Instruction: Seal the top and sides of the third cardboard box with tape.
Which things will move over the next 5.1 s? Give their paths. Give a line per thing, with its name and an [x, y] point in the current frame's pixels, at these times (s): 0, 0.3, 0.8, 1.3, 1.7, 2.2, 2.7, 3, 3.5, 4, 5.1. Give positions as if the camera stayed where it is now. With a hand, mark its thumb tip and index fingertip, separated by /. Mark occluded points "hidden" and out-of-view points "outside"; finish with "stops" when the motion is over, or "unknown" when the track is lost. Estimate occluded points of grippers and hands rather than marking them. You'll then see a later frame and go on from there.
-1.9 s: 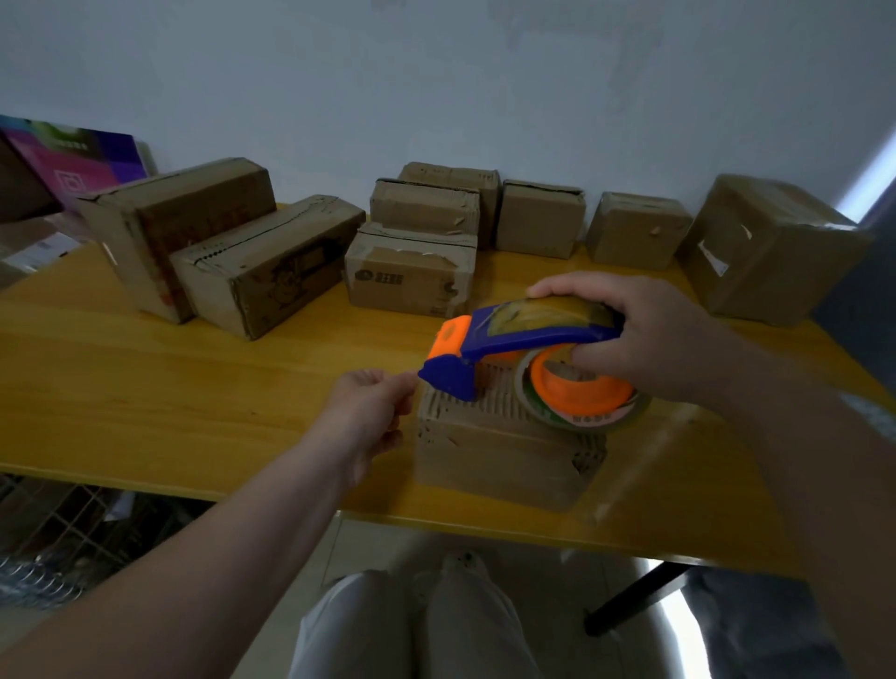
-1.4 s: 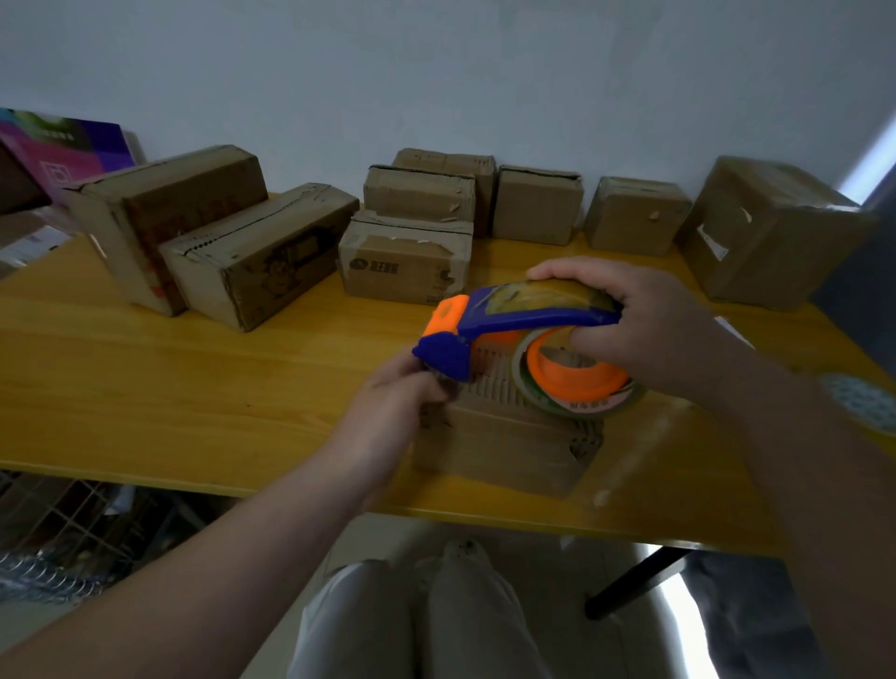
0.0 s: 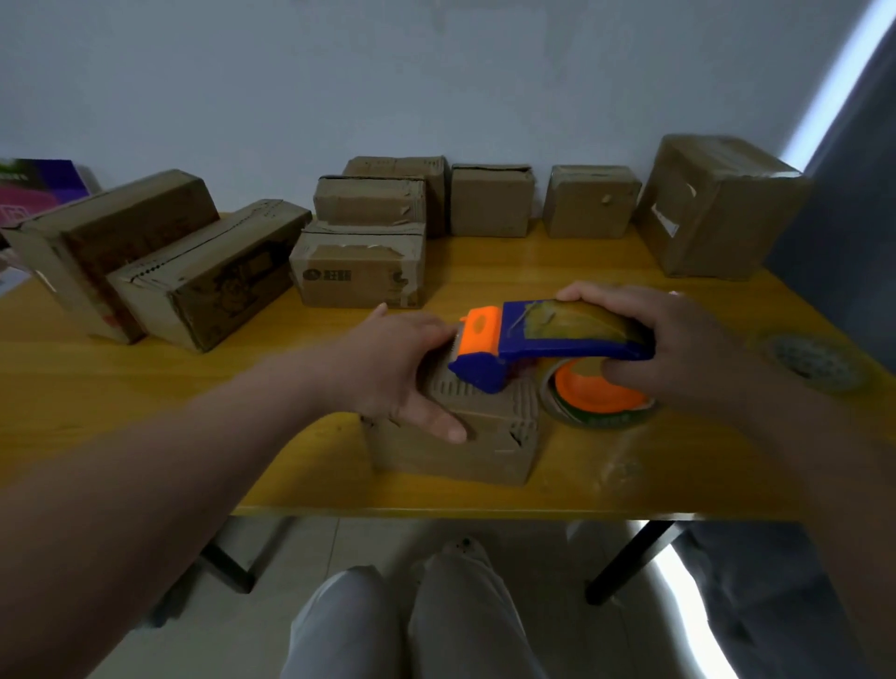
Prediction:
blue and orange tape dispenser: [563, 353] [502, 348] [589, 376] [525, 384] [570, 381] [540, 385] [544, 379] [563, 400] [560, 368] [541, 365] [511, 308]
small cardboard box with printed text: [452, 410] [402, 407] [410, 399] [377, 375] [380, 375] [375, 374] [371, 374] [374, 375] [372, 377] [385, 368] [400, 375]
left hand: [469, 433]/[478, 335] [423, 420]/[450, 339] [428, 416]/[438, 326] [453, 429]/[444, 312] [447, 415]/[464, 316] [453, 419]/[464, 319] [450, 415]/[467, 317] [449, 411]/[468, 315] [447, 395]/[443, 311] [420, 402]/[463, 318] [398, 258]/[419, 304]
right hand: [589, 370]/[551, 294] [528, 357]/[497, 284] [613, 401]/[587, 321] [542, 405]/[532, 322] [596, 411]/[580, 328] [542, 377]/[501, 325] [543, 365]/[519, 342] [551, 387]/[545, 378] [539, 340]/[584, 314] [522, 370]/[565, 345] [531, 351]/[537, 293]

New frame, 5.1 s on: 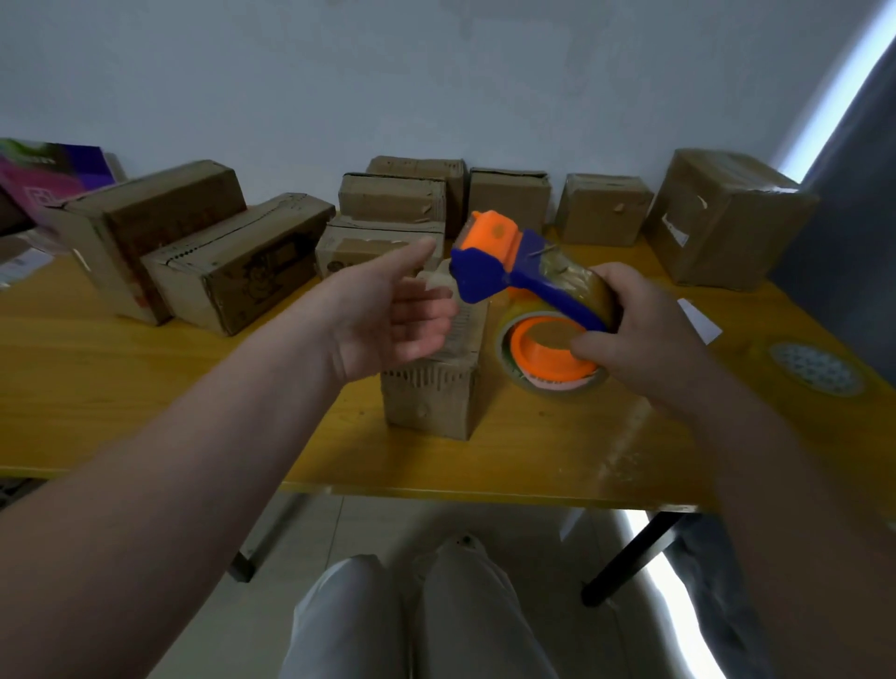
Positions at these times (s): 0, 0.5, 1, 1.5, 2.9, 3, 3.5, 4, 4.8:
blue and orange tape dispenser: [539, 301] [535, 329] [562, 360] [528, 359] [521, 372] [522, 374] [532, 369] [605, 385] [666, 390]
small cardboard box with printed text: [434, 361] [434, 361] [434, 361] [434, 361] [436, 355] [437, 355] [444, 357] [454, 354] [470, 354]
left hand: [438, 248]/[453, 293] [420, 307]/[425, 313] [377, 318]/[380, 332] [369, 331]/[364, 354] [406, 384]/[365, 311] [421, 397]/[396, 298] [426, 418]/[451, 323] [436, 415]/[461, 323] [465, 432]/[497, 329]
right hand: [556, 342]/[564, 288] [554, 353]/[542, 276] [588, 392]/[567, 302] [546, 381]/[525, 299] [536, 401]/[529, 317] [536, 402]/[527, 316] [554, 391]/[529, 303] [601, 408]/[586, 326] [653, 413]/[638, 326]

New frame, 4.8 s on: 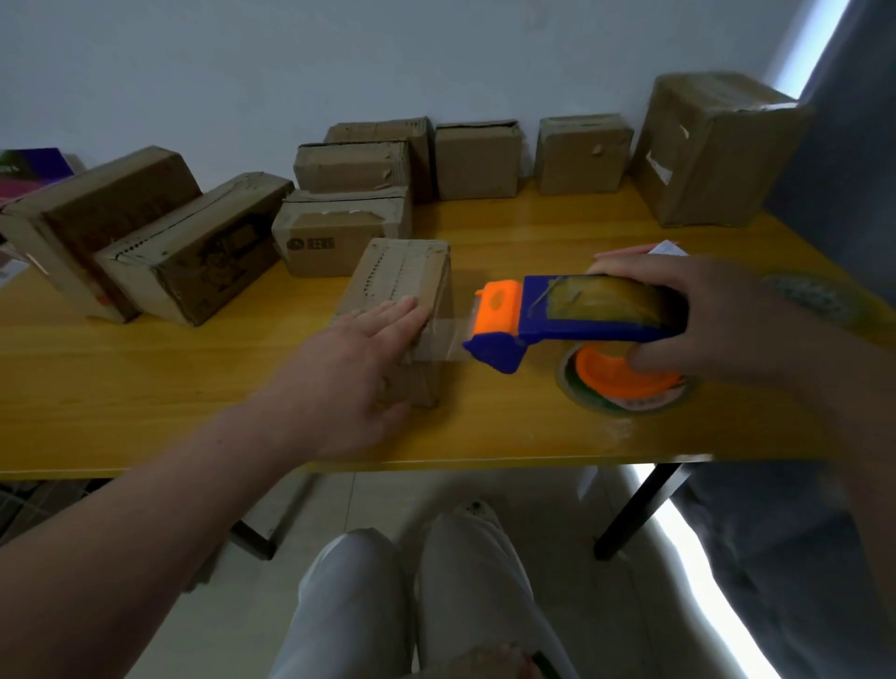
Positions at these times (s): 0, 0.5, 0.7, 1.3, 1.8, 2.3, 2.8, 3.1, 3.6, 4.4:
blue and orange tape dispenser: [585, 335] [529, 348] [530, 359] [553, 358] [549, 329] stops
small cardboard box with printed text: [399, 318] [393, 316] [393, 317] [386, 318] [386, 317] [385, 321] [390, 321] [393, 321] [390, 321] [375, 323]
left hand: [417, 401]/[440, 290] [414, 397]/[441, 289] [415, 395]/[440, 287] [420, 382]/[439, 281] [413, 377]/[438, 284] [394, 306]/[418, 302] [396, 349]/[417, 312] [403, 336]/[405, 334] [396, 354]/[404, 332] [356, 372]/[322, 303]
right hand: [601, 363]/[574, 269] [535, 355]/[497, 290] [540, 355]/[501, 312] [540, 348]/[532, 311] [550, 356]/[548, 297] [427, 388]/[426, 304] [431, 343]/[424, 295] [416, 354]/[413, 313] [405, 351]/[411, 330] [342, 331]/[358, 327]

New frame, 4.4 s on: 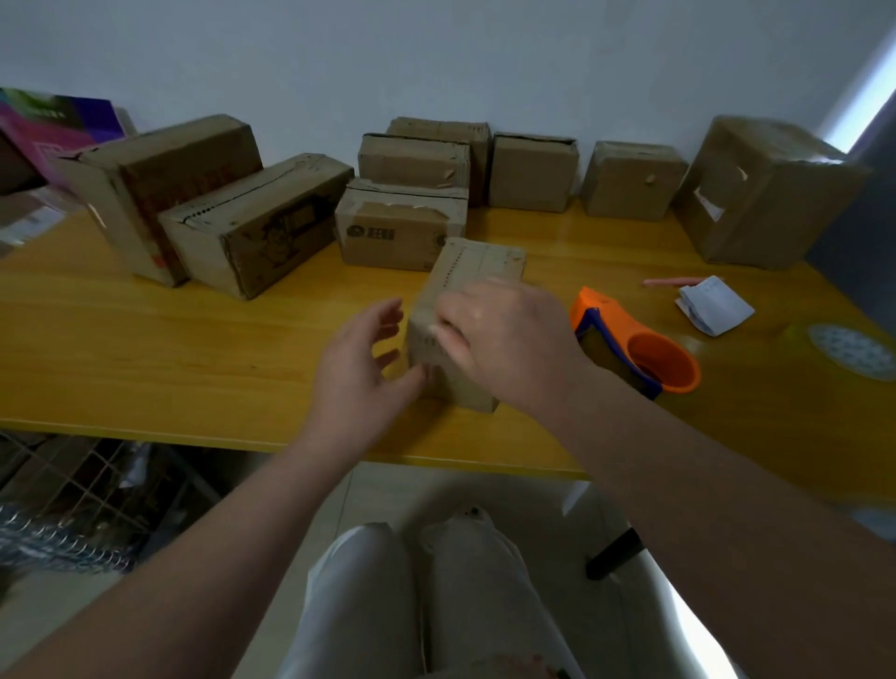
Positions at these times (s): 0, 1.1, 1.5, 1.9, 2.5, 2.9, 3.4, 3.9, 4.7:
blue and orange tape dispenser: [633, 346] [633, 346] [633, 346] [633, 346] [633, 346] [633, 346] [615, 340] [646, 272] [625, 266]
small cardboard box with printed text: [466, 322] [481, 323] [463, 322] [463, 321] [468, 324] [473, 323] [463, 319] [478, 344] [479, 310]
left hand: [431, 368]/[402, 295] [436, 412]/[451, 356] [438, 279]/[470, 282] [437, 282]/[470, 291] [454, 305]/[471, 293] [478, 342]/[476, 288] [492, 298]/[457, 256] [441, 317]/[515, 267] [478, 278]/[499, 252]
right hand: [432, 326]/[444, 323] [462, 314]/[471, 323] [468, 356]/[445, 312] [476, 406]/[447, 324] [518, 418]/[492, 336] [544, 416]/[533, 375] [612, 358]/[620, 321] [620, 270]/[672, 241] [627, 316]/[642, 233]

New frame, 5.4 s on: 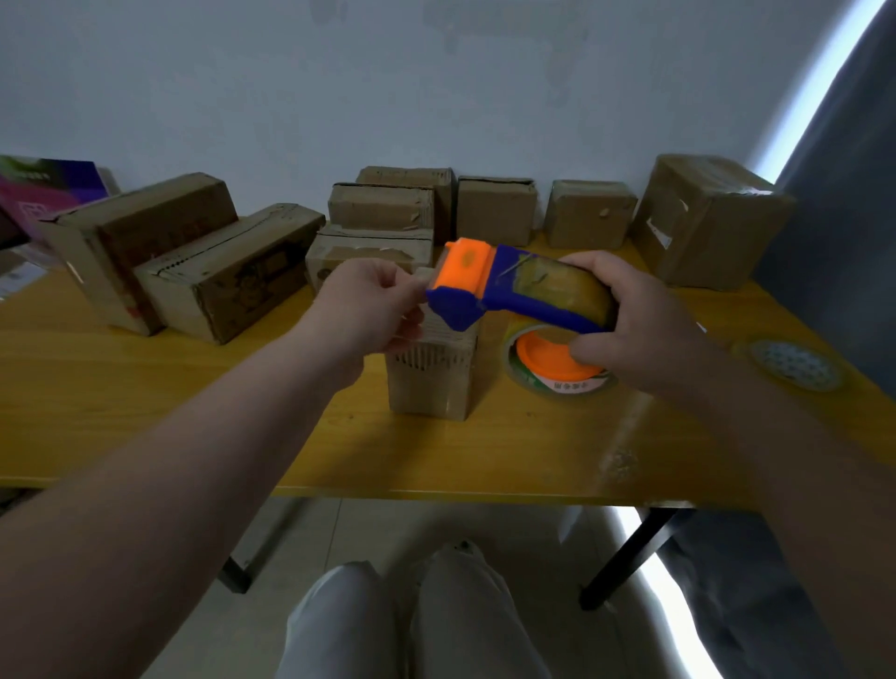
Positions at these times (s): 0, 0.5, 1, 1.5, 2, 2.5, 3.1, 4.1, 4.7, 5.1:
blue and orange tape dispenser: [532, 309] [580, 329] [561, 341] [552, 362] [545, 365] [542, 365] [516, 367] [540, 383] [538, 414] [536, 414]
left hand: [431, 278]/[429, 299] [368, 297]/[366, 317] [373, 314]/[366, 338] [379, 338]/[378, 361] [377, 348]/[383, 335] [365, 367]/[351, 389] [403, 370]/[413, 296] [418, 406]/[446, 322] [406, 397]/[446, 319] [402, 381]/[446, 314]
right hand: [555, 345]/[546, 263] [603, 362]/[579, 281] [578, 366]/[555, 297] [569, 392]/[551, 317] [565, 396]/[546, 328] [559, 394]/[542, 322] [532, 397]/[518, 325] [552, 403]/[525, 338] [533, 426]/[515, 380] [527, 437]/[511, 386]

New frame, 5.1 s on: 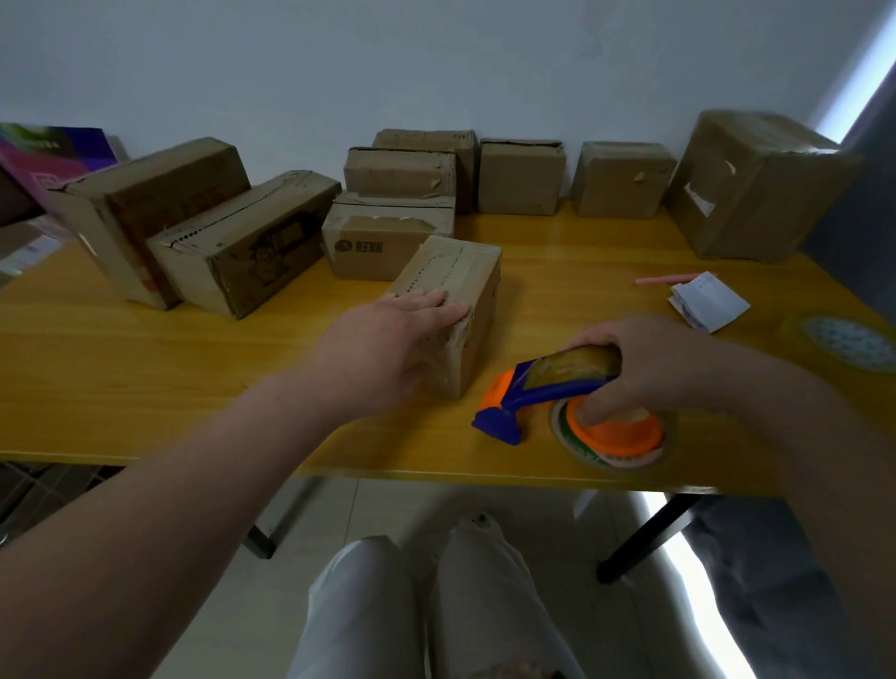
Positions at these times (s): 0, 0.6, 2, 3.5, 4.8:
blue and orange tape dispenser: [574, 398] [608, 318] [606, 333] stops
left hand: [427, 359]/[474, 288] [443, 323]/[471, 276] [452, 341]/[439, 338] [396, 328]/[402, 310] [465, 338]/[435, 309]
right hand: [563, 421]/[544, 366] [599, 350]/[599, 287] [459, 335]/[467, 327] [412, 312]/[427, 319] [495, 302]/[458, 292]

